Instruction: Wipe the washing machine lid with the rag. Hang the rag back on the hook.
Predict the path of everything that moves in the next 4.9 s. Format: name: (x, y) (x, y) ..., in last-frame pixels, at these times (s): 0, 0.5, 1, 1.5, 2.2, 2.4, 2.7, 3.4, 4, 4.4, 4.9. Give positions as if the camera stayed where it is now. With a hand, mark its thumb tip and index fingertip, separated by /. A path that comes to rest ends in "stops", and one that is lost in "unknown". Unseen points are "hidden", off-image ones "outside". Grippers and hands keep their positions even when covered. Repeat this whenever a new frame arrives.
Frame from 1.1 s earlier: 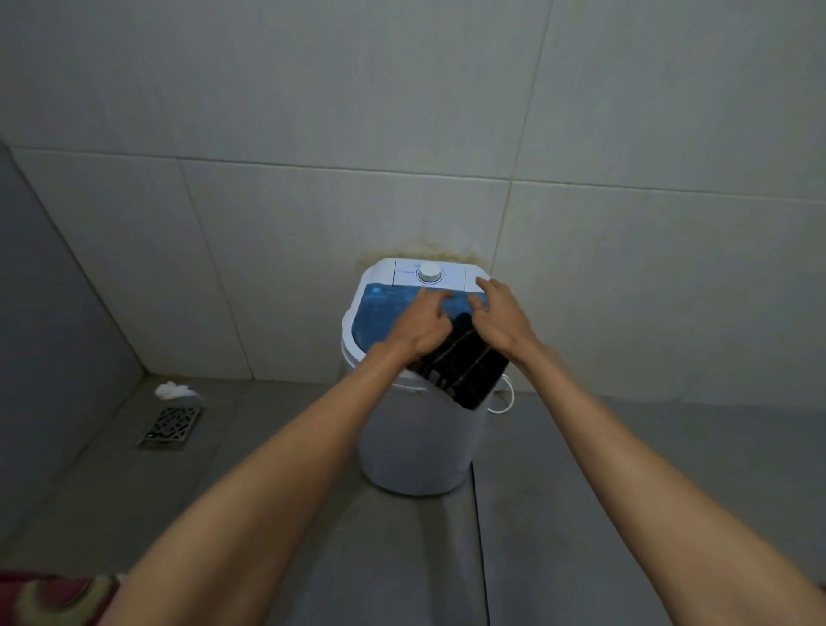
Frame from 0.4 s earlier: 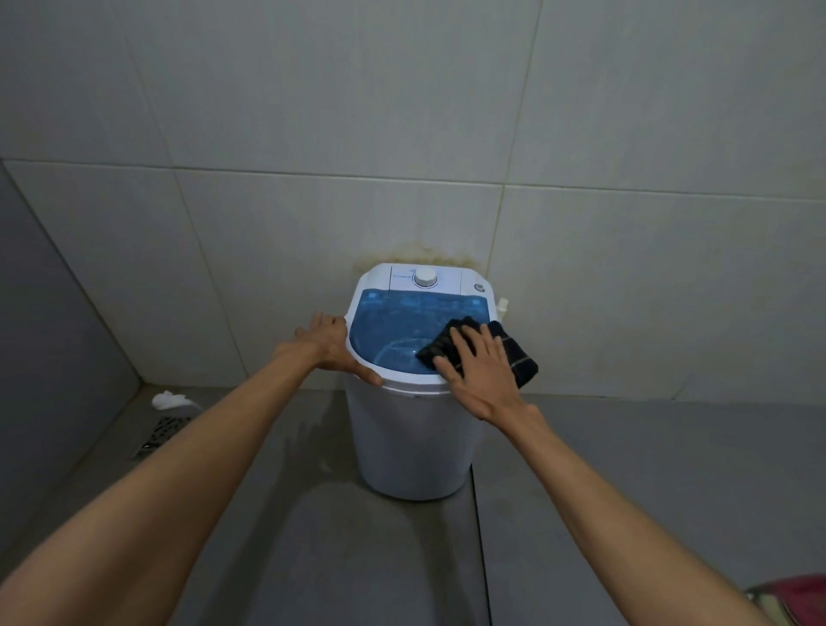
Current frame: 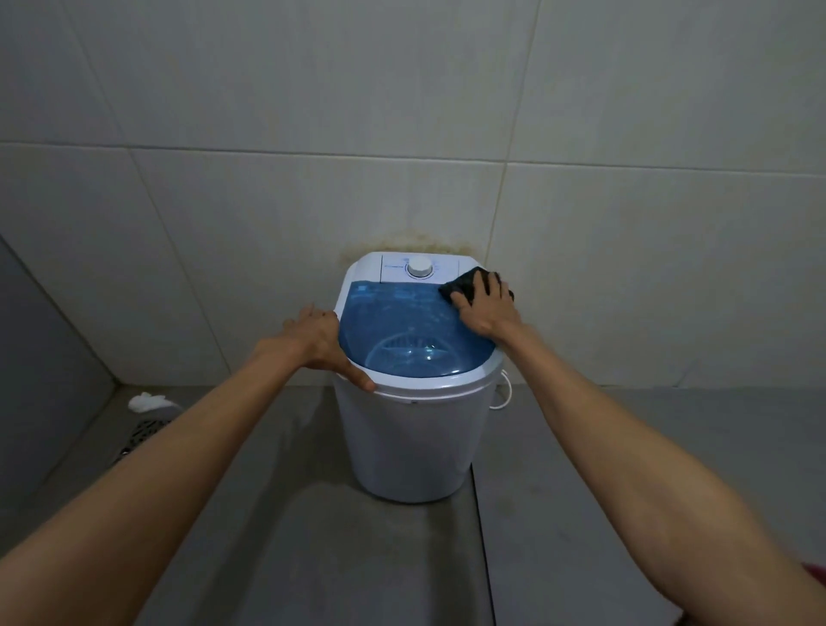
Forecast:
dark plaid rag: (474, 287) (484, 279) (474, 297) (467, 279) (465, 318) (470, 357) (468, 328) (473, 170) (596, 211) (513, 190) (401, 189)
left hand: (375, 386)/(351, 325) (371, 384)/(342, 320) (377, 386)/(349, 326) (373, 387)/(345, 324) (374, 386)/(328, 324) (378, 405)/(336, 332) (405, 348)/(376, 304) (420, 140)/(415, 147) (589, 237)/(529, 195) (487, 139)/(487, 144) (385, 141)/(380, 150)
right hand: (457, 293)/(481, 275) (456, 260)/(465, 259) (439, 311)/(434, 291) (443, 288)/(468, 263) (436, 322)/(448, 299) (451, 339)/(466, 340) (453, 291)/(463, 303) (552, 120)/(534, 146) (619, 54)/(621, 39) (672, 99)/(613, 104) (449, 139)/(459, 149)

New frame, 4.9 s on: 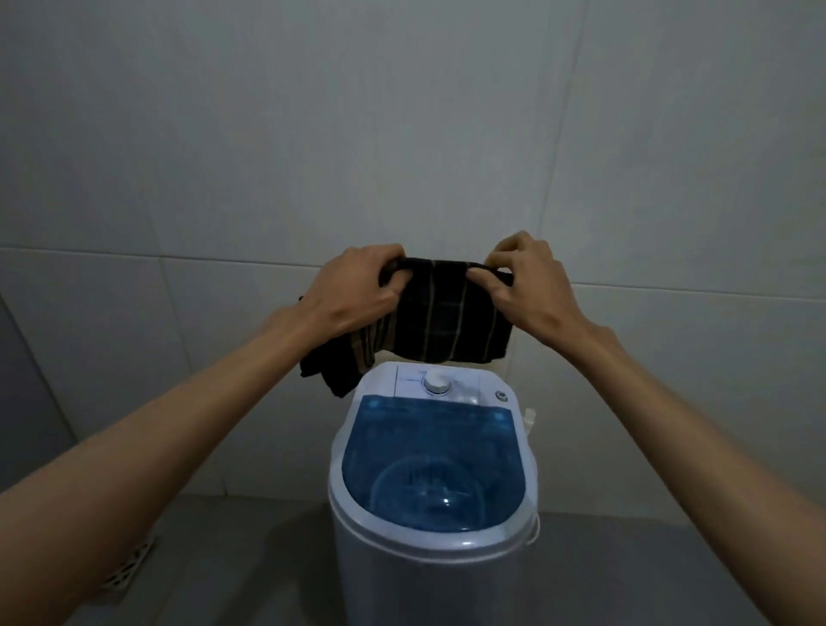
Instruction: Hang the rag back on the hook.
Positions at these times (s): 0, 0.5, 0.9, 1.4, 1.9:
dark plaid rag: (419, 314) (332, 163) outside outside outside
left hand: (406, 269)/(400, 276) (307, 120)/(303, 104) outside outside outside
right hand: (471, 268)/(480, 275) (390, 128)/(390, 136) outside outside outside

